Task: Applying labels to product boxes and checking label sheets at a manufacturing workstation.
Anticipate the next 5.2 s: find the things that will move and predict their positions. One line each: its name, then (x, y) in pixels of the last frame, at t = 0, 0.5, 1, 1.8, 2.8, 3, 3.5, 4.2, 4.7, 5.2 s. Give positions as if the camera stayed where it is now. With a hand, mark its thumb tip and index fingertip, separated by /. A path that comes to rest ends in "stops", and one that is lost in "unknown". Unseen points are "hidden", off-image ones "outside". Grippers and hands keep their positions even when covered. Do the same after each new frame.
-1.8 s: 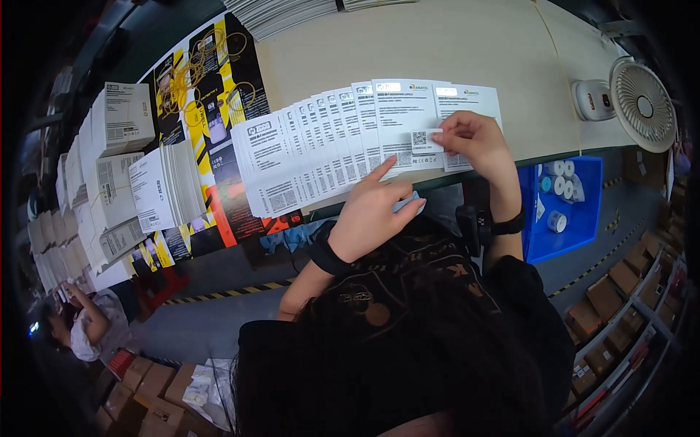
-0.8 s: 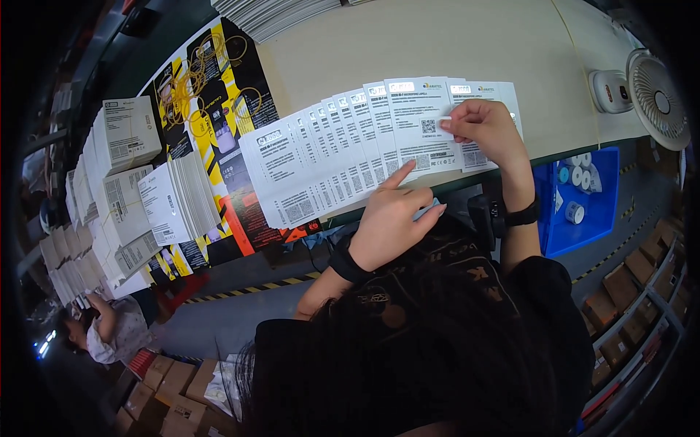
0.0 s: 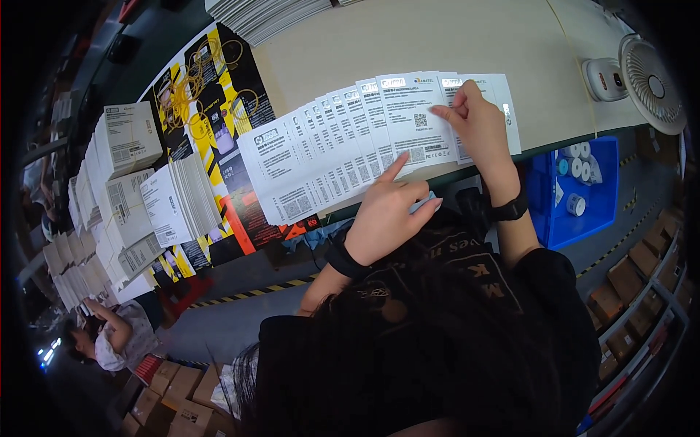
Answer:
white printed flat box: (416, 120) (404, 121) (472, 116) stops
white printed flat box: (373, 122) (373, 122) (373, 122) (373, 122) (373, 122) (373, 122) (373, 122) (373, 122) (400, 123) (432, 114)
blue label backing strip: (423, 202) (414, 194) (402, 184) (381, 186) (395, 179) (410, 182) (414, 186) (415, 186) (411, 203) (410, 200)
white QR code sticker: (427, 122) (451, 120) (485, 117) stops
white QR code sticker: hidden hidden (416, 172) (453, 56) (433, 79) (464, 54) (447, 47) (436, 53) (422, 69) (406, 89)
white QR code sticker: hidden hidden hidden hidden (416, 160) (434, 125) (414, 122) (411, 123) (409, 122) hidden
left hand: (435, 199)/(416, 205) (429, 201)/(415, 204) (407, 176)/(396, 171) (410, 175)/(396, 172) (415, 172)/(401, 166) (420, 177)/(410, 175) (419, 182)/(410, 183) (418, 184)/(409, 184) (412, 202)/(404, 201) (412, 197)/(403, 200)
right hand: (434, 114)/(461, 107) (418, 167)/(405, 122) (424, 185)/(416, 165) (447, 142)/(453, 86) (432, 150)/(443, 91) (447, 121)/(466, 72) (426, 114)/(447, 66) (418, 118)/(439, 71) (412, 127)/(411, 90) (434, 135)/(422, 104)

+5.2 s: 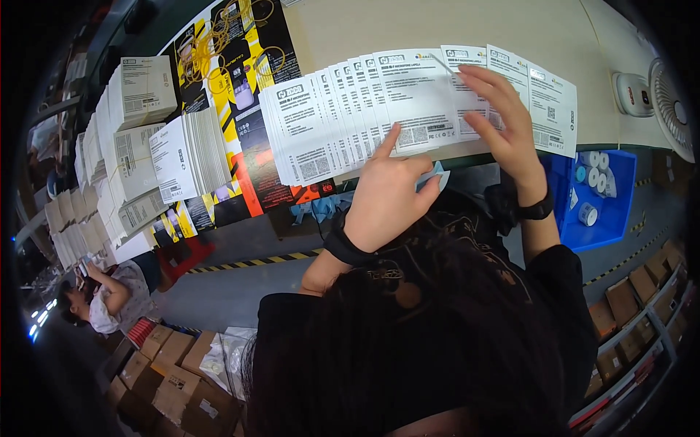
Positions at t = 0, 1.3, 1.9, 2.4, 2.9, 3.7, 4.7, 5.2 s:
white printed flat box: (467, 92) (469, 70) stops
white printed flat box: (419, 99) (419, 99) (414, 102) (445, 93) (448, 74) stops
blue label backing strip: (434, 176) (433, 177) (425, 187) (423, 185) (394, 164) (400, 167) (412, 167) (414, 170)
white QR code sticker: (443, 63) (428, 100) hidden hidden hidden hidden hidden hidden
white QR code sticker: hidden hidden hidden hidden (422, 157) (412, 82) (461, 25) (439, 30)
white QR code sticker: hidden hidden hidden hidden hidden (427, 161) (432, 99) (420, 101)
left hand: (436, 173)/(426, 176) (435, 176)/(423, 177) (423, 186)/(412, 188) (422, 184)/(411, 186) (406, 152)/(392, 124) (419, 165)/(405, 165) (421, 171)/(411, 171) (418, 172)/(412, 174)
right hand: (465, 113)/(458, 80) (431, 98)/(451, 103) (420, 111)/(420, 89) (451, 127)/(436, 93) (433, 170)/(429, 152) (433, 160)/(433, 95) (444, 92)/(466, 42) (429, 92)/(445, 46)

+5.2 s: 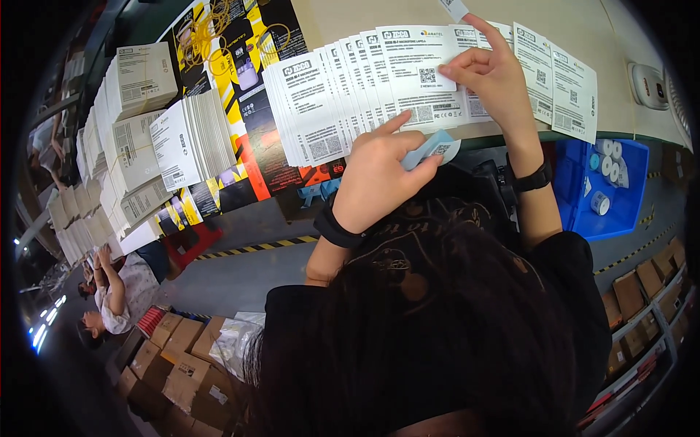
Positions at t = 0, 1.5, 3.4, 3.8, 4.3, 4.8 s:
white printed flat box: (419, 76) (417, 77) (464, 64) stops
white printed flat box: hidden hidden (407, 82) (407, 82) (407, 73) (450, 68)
blue label backing strip: (431, 150) (429, 149) (435, 165) (435, 160) (430, 172) (422, 149)
white QR code sticker: (454, 7) (441, 17) (422, 81) (419, 82) hidden hidden
left hand: (435, 152)/(428, 154) (433, 153)/(426, 152) (433, 169)/(422, 169) (435, 165)/(421, 168) (432, 173)/(422, 174) (430, 161)/(428, 149)
right hand: (444, 70)/(460, 23) (448, 64)/(466, 16) (434, 77)/(437, 78) (417, 80)/(448, 86) (401, 106)/(394, 82) (475, 129)/(457, 102)

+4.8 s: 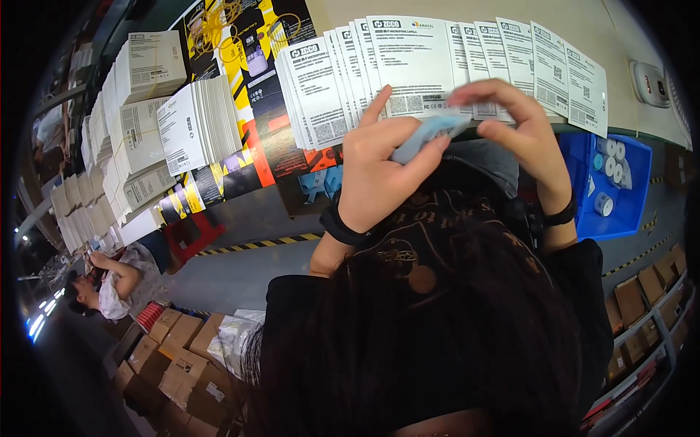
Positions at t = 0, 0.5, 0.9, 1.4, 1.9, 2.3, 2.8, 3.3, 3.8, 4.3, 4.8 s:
white printed flat box: (411, 67) (411, 67) (411, 67) (411, 67) (411, 67) (411, 67) (411, 67) (411, 67) (416, 64) (443, 35) (443, 35)
blue label backing strip: (430, 133) (422, 139) (422, 131) (419, 133) (423, 136) (429, 139) (427, 139) (429, 140) (425, 157) stops
white QR code sticker: hidden (435, 115) (497, 30) (452, 34) (476, 9) (460, 7) (456, 9) (447, 10) (439, 36) (430, 67) (420, 72)
white QR code sticker: hidden hidden hidden (432, 111) (447, 70) (428, 72) (426, 73) (424, 71) hidden hidden hidden
left hand: (438, 146)/(437, 134) (444, 123)/(434, 104) (445, 134)/(432, 125) (432, 116)/(417, 112) (439, 126)/(423, 131) (440, 133)/(425, 138) (439, 136)/(422, 142) (438, 137)/(421, 143) (431, 154)/(412, 159) stops
right hand: (482, 114)/(464, 89) (458, 123)/(460, 114) (495, 81)/(511, 37) (451, 116)/(464, 45) (465, 66)/(483, 24) (440, 63)/(462, 19) (438, 66)/(458, 21) (433, 64)/(457, 25) (415, 111)/(393, 73) (447, 68)/(446, 57) (428, 66)/(431, 68)

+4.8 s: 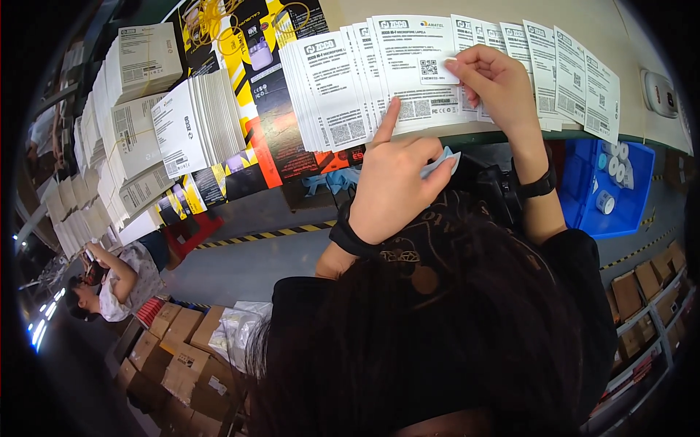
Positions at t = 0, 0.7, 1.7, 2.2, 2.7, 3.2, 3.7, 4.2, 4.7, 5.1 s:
white printed flat box: (417, 70) (417, 70) (417, 70) (459, 57) (470, 26) stops
blue label backing strip: (442, 163) (441, 162) (438, 165) (433, 166) (416, 140) (439, 145) (427, 143) (430, 135) (436, 139) (437, 138)
white QR code sticker: hidden hidden hidden hidden (441, 135) (480, 77) (457, 31) (495, 8) (458, 7) (455, 8)
white QR code sticker: hidden hidden hidden hidden hidden hidden (443, 122) (456, 72) (433, 72) (432, 72)
left hand: (448, 161)/(430, 166) (449, 157)/(431, 163) (441, 165)/(423, 171) (439, 164)/(421, 170) (424, 133)/(415, 119) (452, 142)/(437, 137) (442, 117)/(429, 111) (446, 139)/(427, 133) (442, 143)/(428, 140) (445, 146)/(430, 141)
right hand: (447, 65)/(449, 67) (440, 68)/(447, 70) (452, 57)/(467, 41) (468, 112)/(451, 65) (455, 150)/(451, 133) (482, 97)/(481, 65) (458, 130)/(467, 47) (473, 72)/(494, 20) (445, 66)/(463, 19) (445, 67)/(459, 20)

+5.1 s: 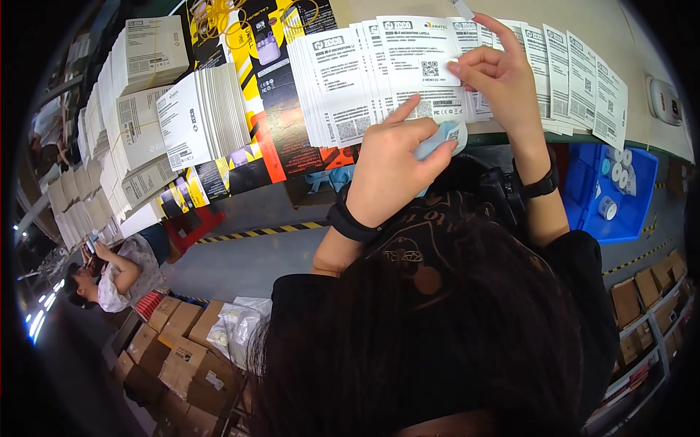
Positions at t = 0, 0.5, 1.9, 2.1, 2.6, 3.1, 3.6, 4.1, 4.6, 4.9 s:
white printed flat box: hidden hidden (412, 75) (412, 75) (412, 75) (412, 75) (415, 75) (456, 67) (467, 62) (467, 62)
blue label backing strip: (442, 138) (445, 140) (445, 163) (444, 162) (444, 160) (443, 162) (441, 163) (434, 156) (420, 148) (448, 156)
white QR code sticker: (463, 9) (444, 19) (431, 75) (432, 73) (430, 74) (426, 73) (427, 71) hidden hidden hidden
left hand: (450, 146)/(435, 140) (450, 147)/(436, 141) (444, 168)/(428, 172) stops
right hand: (452, 67)/(467, 20) (440, 71)/(460, 27) (441, 65)/(443, 65) (441, 64)/(442, 65) (439, 63)/(442, 65) (424, 72)/(455, 71) (442, 56)/(454, 42) (457, 102)/(437, 65) (459, 142)/(453, 118) (470, 128)/(467, 115)

